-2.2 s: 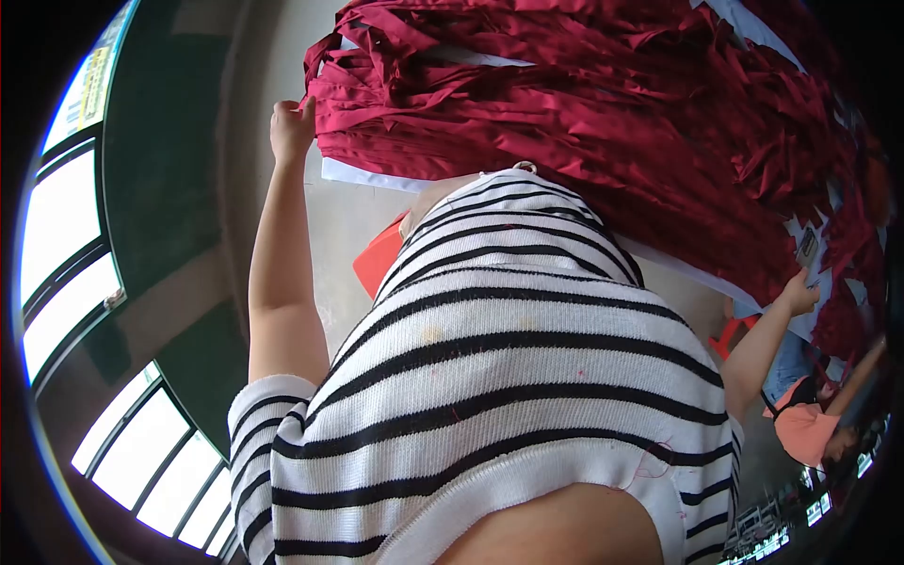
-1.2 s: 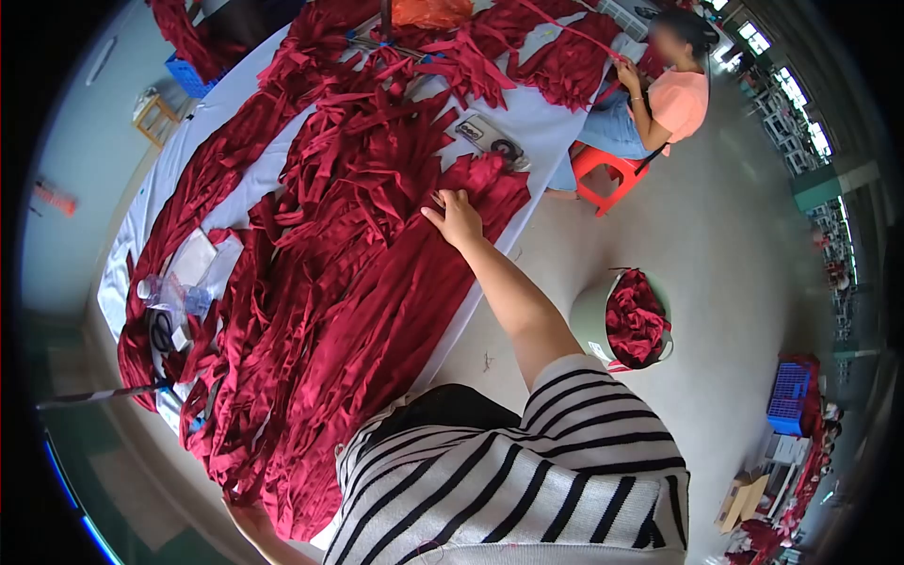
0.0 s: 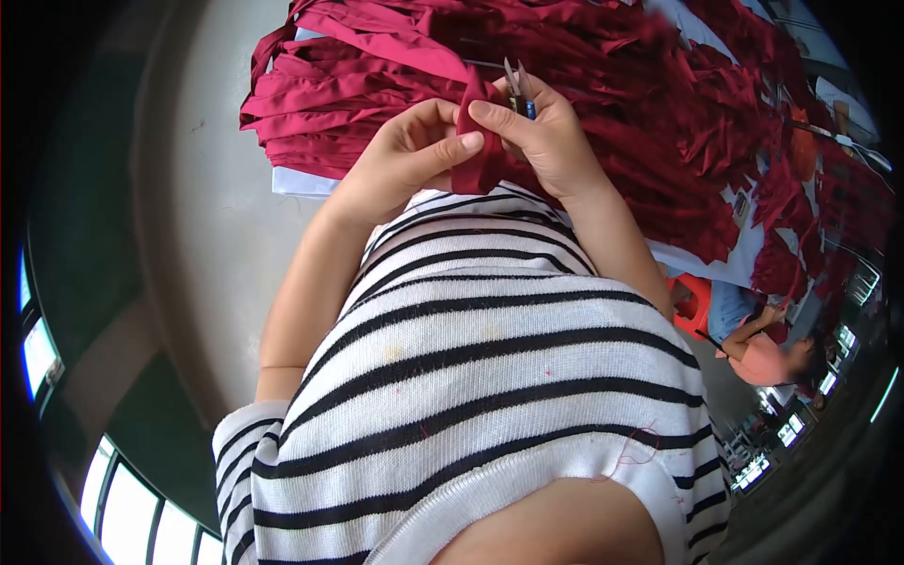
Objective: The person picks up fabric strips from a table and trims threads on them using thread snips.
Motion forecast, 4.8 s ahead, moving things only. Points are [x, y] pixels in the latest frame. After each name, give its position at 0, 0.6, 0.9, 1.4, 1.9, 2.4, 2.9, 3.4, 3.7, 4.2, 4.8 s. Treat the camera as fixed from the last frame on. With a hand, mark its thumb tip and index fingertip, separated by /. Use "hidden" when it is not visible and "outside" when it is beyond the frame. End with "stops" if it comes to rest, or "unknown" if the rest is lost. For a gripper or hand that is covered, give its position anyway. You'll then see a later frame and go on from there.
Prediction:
thread snips: [520, 90] [517, 97] [493, 97] [433, 80] [399, 109] [382, 105] [425, 93] [494, 38] [508, 66] [567, 77] [507, 38]
red fabric strip: [475, 120] [382, 80] [390, 87] [377, 108] [365, 121] [366, 123] [338, 84] [333, 6] [421, 28] [411, 63] [385, 49]
left hand: [470, 134]/[473, 123] [405, 72]/[411, 82] [401, 88]/[407, 69] [380, 108]/[385, 90] [359, 124]/[352, 99] [348, 116]/[374, 111] [357, 90]/[357, 89] outside [411, 9]/outside [391, 45]/[424, 23] [392, 54]/[417, 27]
right hand: [482, 105]/[487, 106] [490, 105]/[497, 114] [455, 122]/[477, 74] [431, 85]/[419, 102] [394, 86]/[403, 124] [383, 92]/[384, 104] [381, 154]/[407, 80] [462, 61]/[456, 60] [498, 85]/[492, 102] [522, 83]/[536, 38] [486, 61]/[498, 26]

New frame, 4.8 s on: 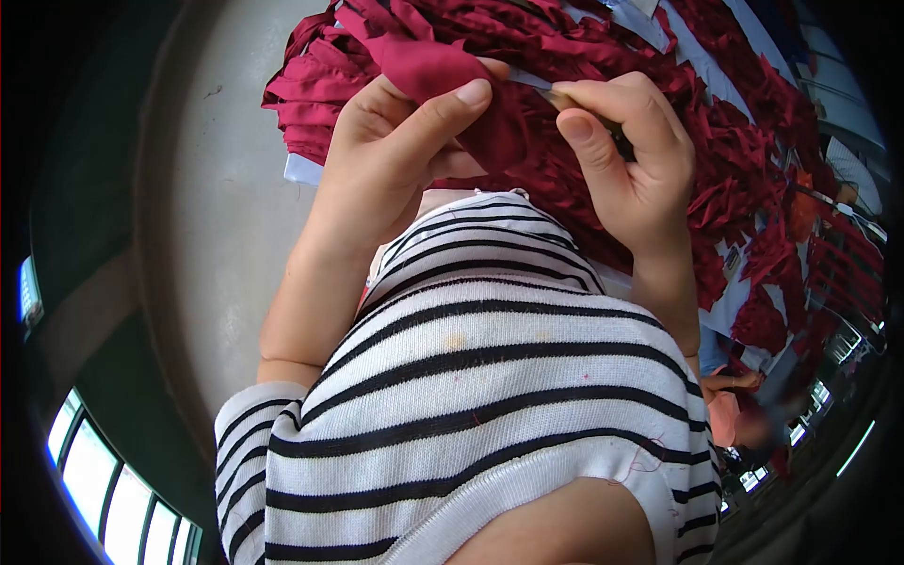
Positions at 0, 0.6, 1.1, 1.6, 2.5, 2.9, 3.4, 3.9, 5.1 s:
thread snips: [576, 107] [557, 123] [580, 105] [585, 121] [590, 157] [595, 150] [569, 173] [570, 163] [569, 153]
red fabric strip: [459, 85] [471, 84] [469, 76] [489, 67] [481, 78] [522, 140] [505, 147] [517, 133] [492, 113]
left hand: [467, 93]/[493, 70] [509, 118]/[503, 94] [501, 100]/[496, 78] [410, 3]/outside [504, 107]/[505, 86] [503, 128]/[522, 115] [496, 111]/[504, 105] [522, 128]/[532, 112] [506, 157]/[513, 141]
right hand: [554, 125]/[570, 91] [554, 142]/[555, 121] [584, 116]/[573, 115] [557, 134]/[543, 130] [547, 154]/[563, 142] [547, 179]/[557, 159] [571, 175]/[564, 154] [557, 179]/[570, 152] [576, 163]/[578, 162]

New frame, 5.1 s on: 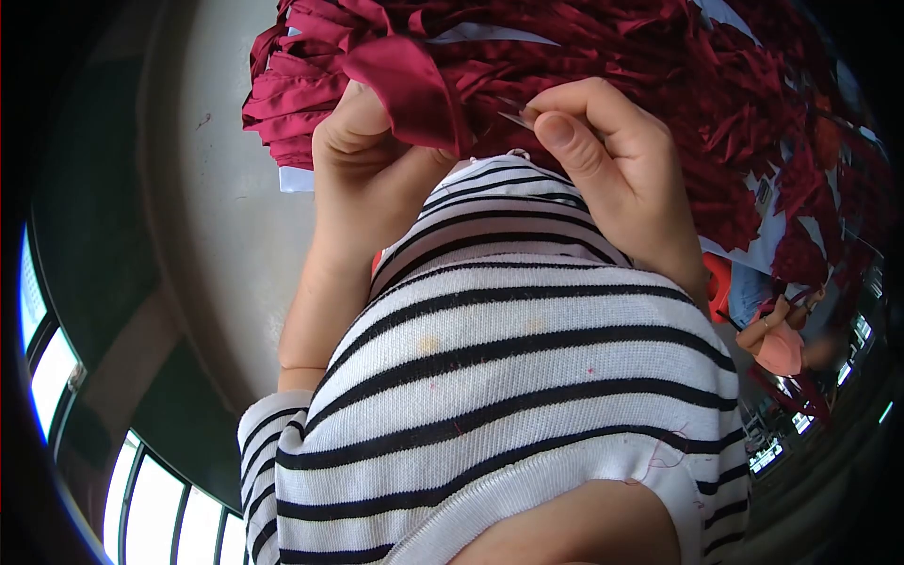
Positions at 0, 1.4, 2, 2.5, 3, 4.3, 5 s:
thread snips: [524, 116] [785, 215] [769, 258] [747, 258] [772, 235] [524, 7] [693, 32]
red fabric strip: [421, 93] [701, 83] [665, 147] [628, 159] [627, 151] [537, 109] hidden
red fabric strip: hidden hidden hidden hidden hidden [484, 36] [576, 12]
right hand: [532, 128]/[542, 123] [814, 208]/[810, 198] [778, 245]/[780, 235] [751, 248]/[737, 253] [770, 222]/[763, 225] [522, 17]/[525, 11] [671, 40]/[654, 42]

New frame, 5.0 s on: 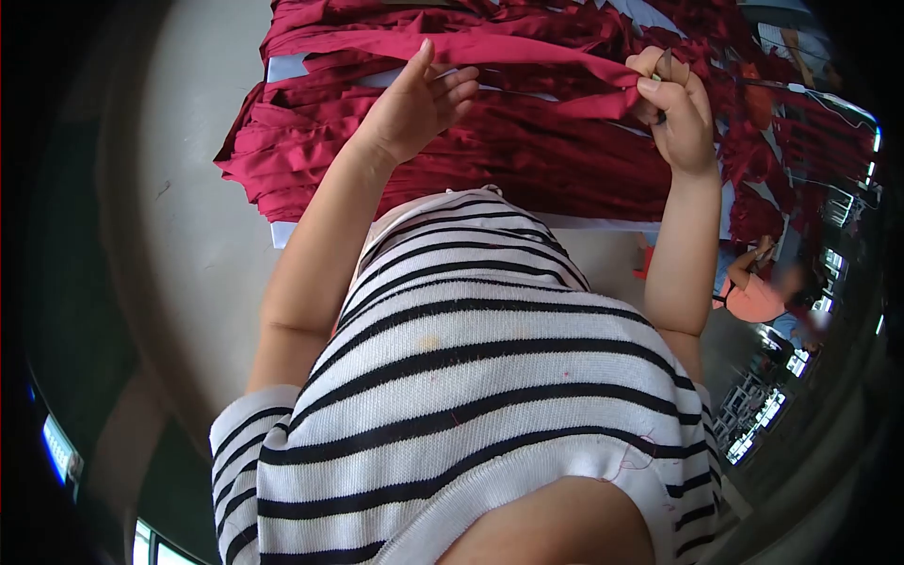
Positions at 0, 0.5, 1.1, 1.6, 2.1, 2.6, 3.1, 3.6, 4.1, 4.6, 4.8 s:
thread snips: [662, 73] [566, 133] [535, 79] [499, 101] [493, 102] [512, 83] [493, 106] [471, 95] [501, 80] [475, 163] [443, 193]
red fabric strip: [579, 65] [410, 91] [426, 90] [424, 88] [423, 95] [424, 88] [429, 91] [424, 90] [429, 80] [414, 129] [404, 137]
left hand: [436, 47]/[464, 62] [391, 82]/[403, 69] [440, 100]/[438, 72] [433, 104]/[440, 62] [463, 117]/[450, 75] [429, 95]/[445, 61] [434, 101]/[457, 69] [433, 101]/[455, 70] [451, 95]/[452, 56] [389, 87]/[408, 101] [387, 94]/[408, 110]
right hand: [648, 82]/[635, 84] [541, 149]/[537, 140] [476, 90]/[474, 90] [504, 108]/[503, 98] [472, 114]/[490, 92] [512, 93]/[516, 91] [465, 121]/[489, 97] [463, 114]/[484, 96] [499, 94]/[500, 87] [435, 172]/[447, 170] [418, 195]/[422, 180]

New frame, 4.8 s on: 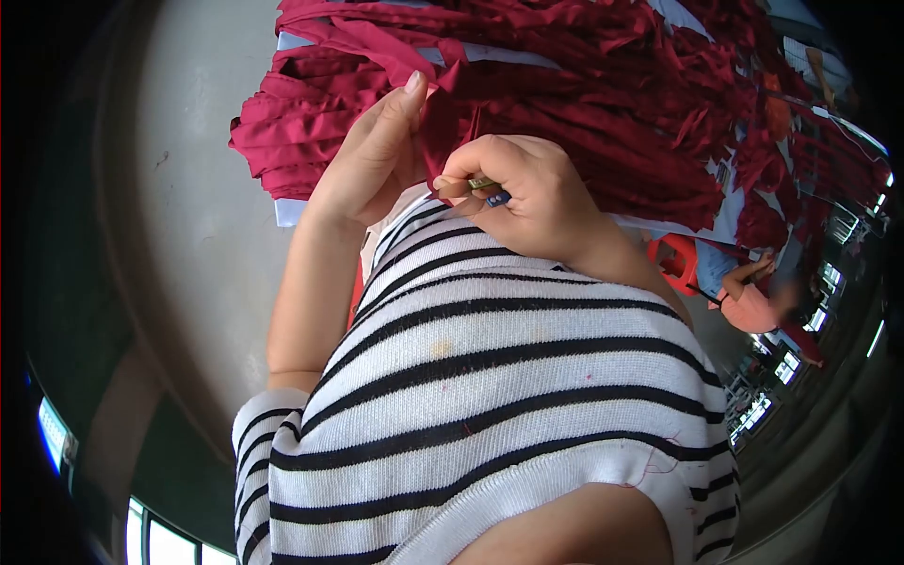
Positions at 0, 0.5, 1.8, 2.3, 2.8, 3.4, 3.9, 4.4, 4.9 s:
thread snips: [480, 194] [438, 223] [448, 141] [446, 129] [488, 119] [483, 139] [762, 153] [747, 234] [730, 206]
red fabric strip: [441, 127] [431, 149] [395, 101] [392, 100] [409, 141] [334, 117] [532, 23] [621, 156] [581, 164]
left hand: [426, 76]/[444, 95] [409, 131]/[430, 136] [386, 111]/[410, 71] [399, 113]/[414, 69] [359, 92]/[405, 81] [193, 100]/outside unknown
right hand: [451, 193]/[459, 179] [438, 221]/[440, 210] [458, 120]/[448, 157] [459, 120]/[455, 152] [452, 153]/[460, 120] [451, 173]/[462, 155] [748, 138]/[748, 132] [765, 229]/[768, 226] [720, 194]/[723, 199]

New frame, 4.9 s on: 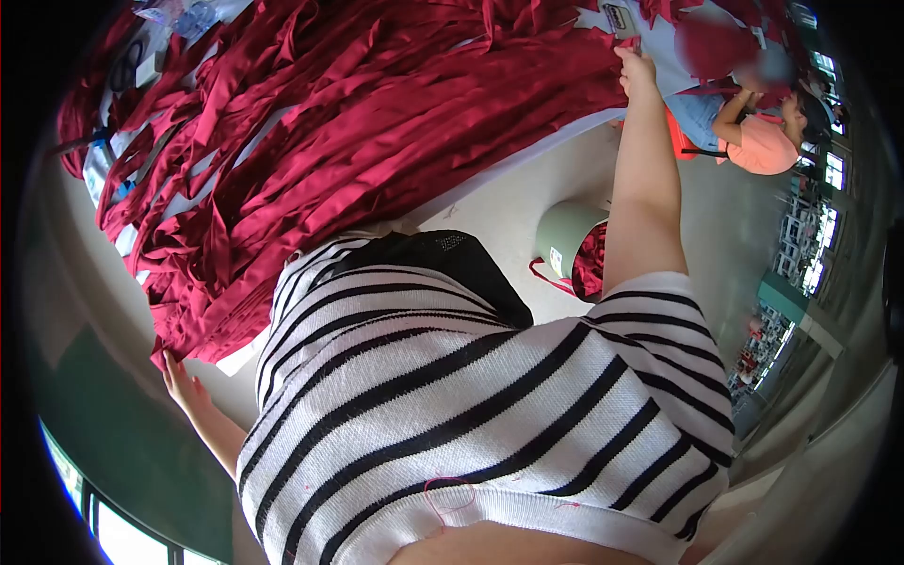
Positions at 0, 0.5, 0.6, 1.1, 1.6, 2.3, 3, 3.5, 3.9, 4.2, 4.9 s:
thread snips: [637, 52] [641, 38] [603, 13] [203, 263] [167, 229] [210, 203] [226, 338] [248, 265] [578, 92] [595, 75] [620, 50]
red fabric strip: [388, 162] [361, 186] [340, 193] [340, 193] hidden hidden hidden hidden hidden hidden hidden
red fabric strip: hidden [226, 233] [226, 233] [208, 232] [174, 180] [217, 124] stops
red fabric strip: hidden hidden hidden hidden [164, 281] [199, 217] [184, 326] [212, 286] [314, 217] [331, 187] [395, 127]
left hand: [166, 355]/[166, 355] [179, 344]/[179, 345] [174, 343]/[167, 351] [190, 319]/[184, 315] [149, 308]/[174, 285] [205, 324]/[214, 314] [166, 349]/[169, 329] [175, 316]/[184, 311] [185, 316]/[192, 316] [156, 326]/[162, 322] [119, 339]/[122, 324]
right hand: [613, 47]/[623, 50] [620, 23]/[624, 38] [572, 0]/[578, 16] [213, 252]/[202, 250] [163, 260]/[172, 240] [206, 221]/[211, 190] [228, 334]/[213, 339] [245, 279]/[237, 259] [556, 85]/[556, 94] [585, 83]/[591, 91] [610, 51]/[612, 57]

